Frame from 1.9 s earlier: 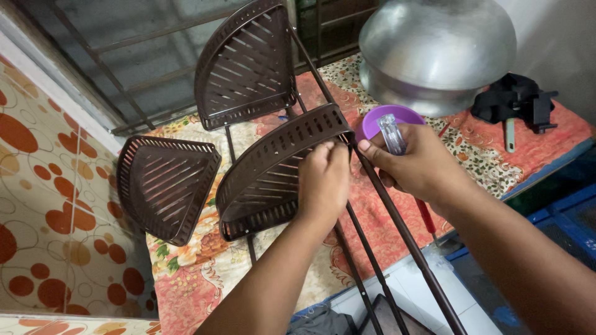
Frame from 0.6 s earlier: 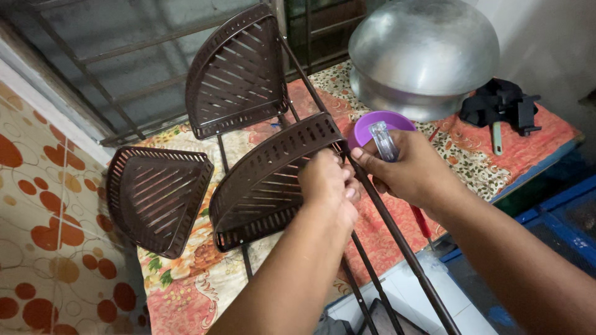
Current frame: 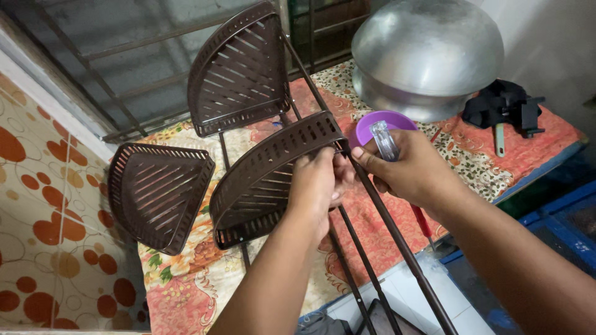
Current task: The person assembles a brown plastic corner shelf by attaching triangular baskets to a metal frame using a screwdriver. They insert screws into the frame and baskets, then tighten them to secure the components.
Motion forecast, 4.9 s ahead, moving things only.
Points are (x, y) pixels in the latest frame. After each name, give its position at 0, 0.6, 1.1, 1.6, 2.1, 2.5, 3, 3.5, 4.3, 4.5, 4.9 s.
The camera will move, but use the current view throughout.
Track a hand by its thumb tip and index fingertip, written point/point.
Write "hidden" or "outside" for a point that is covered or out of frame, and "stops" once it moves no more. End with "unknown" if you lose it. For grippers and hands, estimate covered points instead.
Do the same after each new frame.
screwdriver with clear handle and red shaft: (392, 158) (391, 159) (435, 159) (471, 152) (478, 157) (472, 167) (462, 168) (445, 165) (446, 167) (444, 162) (450, 166)
brown corner shelf frame with two attached baskets: (277, 183) (274, 184) (264, 188) stops
small silver screw: hidden hidden hidden (402, 132) hidden hidden hidden (391, 154) hidden hidden hidden
left hand: (333, 149)/(343, 161) (331, 143)/(336, 157) (328, 155)/(345, 182) (380, 130)/(376, 143) (388, 137)/(386, 137) (381, 143)/(375, 149) (378, 149)/(374, 158) (382, 148)/(378, 157) (374, 145)/(367, 156) (376, 149)/(368, 161) (384, 157)/(374, 171)
right hand: (353, 155)/(365, 171) (352, 156)/(369, 175) (396, 143)/(391, 142) (405, 141)/(408, 130) (403, 150)/(410, 138) (402, 161)/(406, 144) (394, 161)/(394, 149) (411, 133)/(395, 175) (394, 160)/(392, 146) (397, 139)/(386, 148) (411, 139)/(391, 143)

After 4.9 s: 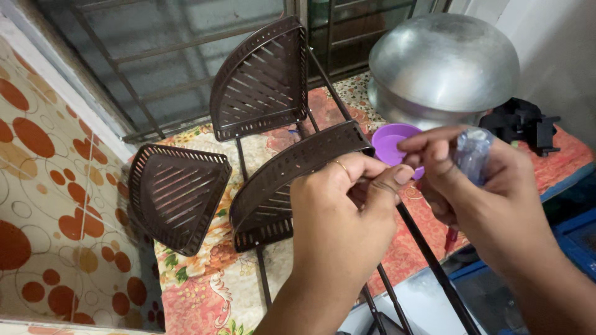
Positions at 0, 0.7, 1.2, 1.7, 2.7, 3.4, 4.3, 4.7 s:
screwdriver with clear handle and red shaft: (468, 177) (472, 197) (479, 157) (441, 167) (364, 224) (326, 237) (244, 240) (251, 231)
left hand: (404, 165)/(393, 178) (417, 174)/(407, 183) (380, 174)/(363, 169) (213, 262)/(191, 259) (252, 283)/(243, 273) (244, 285)/(228, 272) (246, 284)/(208, 238) (245, 283)/(207, 237)
right hand: (430, 149)/(410, 152) (418, 185)/(418, 172) (437, 150)/(438, 150) (419, 167)/(428, 169) (388, 186)/(371, 197) (323, 232)/(329, 218) (236, 230)/(258, 229) (253, 231)/(262, 219)

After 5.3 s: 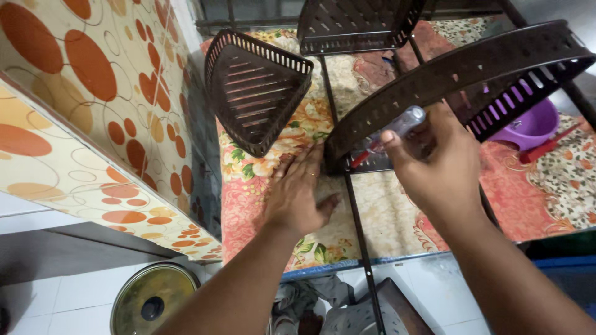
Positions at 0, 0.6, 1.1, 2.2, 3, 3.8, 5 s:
screwdriver with clear handle and red shaft: (384, 140) (378, 143) (373, 152) (385, 156) (391, 152) (391, 143) (378, 147)
right hand: (386, 140)/(412, 137) (379, 137)/(402, 139) (377, 159)/(383, 144) (385, 153)/(423, 158) (392, 151)/(406, 143) (388, 137)/(404, 129) (383, 153)/(397, 137)

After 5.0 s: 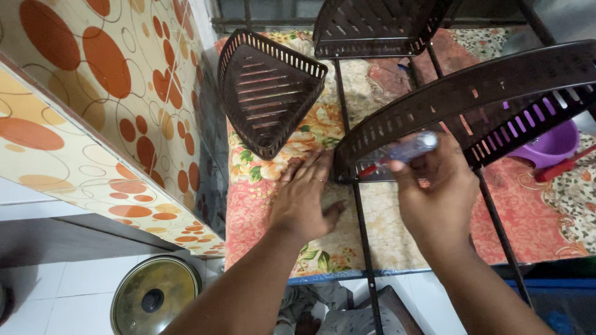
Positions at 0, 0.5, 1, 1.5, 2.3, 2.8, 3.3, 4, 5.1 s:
screwdriver with clear handle and red shaft: (391, 158) (400, 163) (401, 158) (389, 164) (407, 164) (402, 163) (389, 162) (398, 165) (316, 314)
right hand: (395, 164)/(412, 149) (393, 157)/(415, 147) (420, 165)/(434, 128) (425, 161)/(408, 140) (432, 159)/(466, 143) (425, 152)/(434, 142) (401, 152)/(422, 142) (415, 162)/(429, 129) (335, 241)/(325, 211)

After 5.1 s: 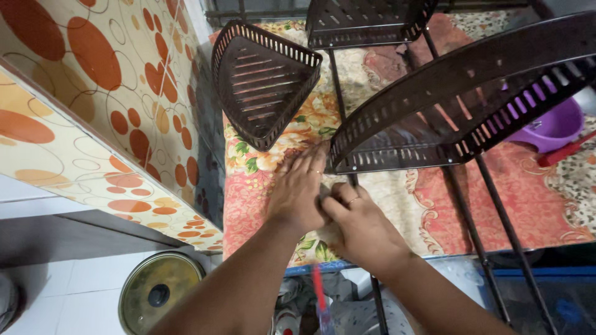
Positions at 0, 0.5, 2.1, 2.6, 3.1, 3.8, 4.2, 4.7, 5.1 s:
screwdriver with clear handle and red shaft: (322, 305) (322, 305) (322, 305) (320, 306) (318, 308) (355, 332) (473, 263) (461, 247) (492, 254)
brown corner shelf frame with two attached baskets: (452, 102) (452, 102) (452, 102) (452, 102) (452, 102) (452, 102) (452, 102) (469, 180) (490, 179)
right hand: (330, 232)/(320, 203) (379, 214)/(372, 192) (340, 316)/(337, 307) unknown

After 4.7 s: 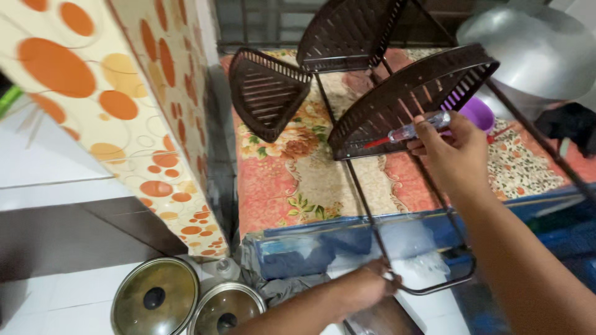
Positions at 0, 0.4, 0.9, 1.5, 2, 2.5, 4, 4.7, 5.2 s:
screwdriver with clear handle and red shaft: (402, 133) (422, 130) (423, 127) (423, 130) (416, 129) (425, 130) (421, 125) stops
brown corner shelf frame with two attached baskets: (408, 104) (423, 104) (442, 95) stops
left hand: (400, 288)/(400, 277) (394, 266)/(401, 260) (357, 180)/(337, 146) (354, 185)/(336, 152) (358, 185)/(340, 148) stops
right hand: (418, 121)/(421, 127) (436, 110)/(437, 110) (432, 114)/(437, 115) (427, 116)/(440, 119) (420, 121)/(436, 109) (442, 128)/(437, 102) (435, 120)/(436, 96) (432, 118)/(440, 95) (431, 116)/(439, 103)

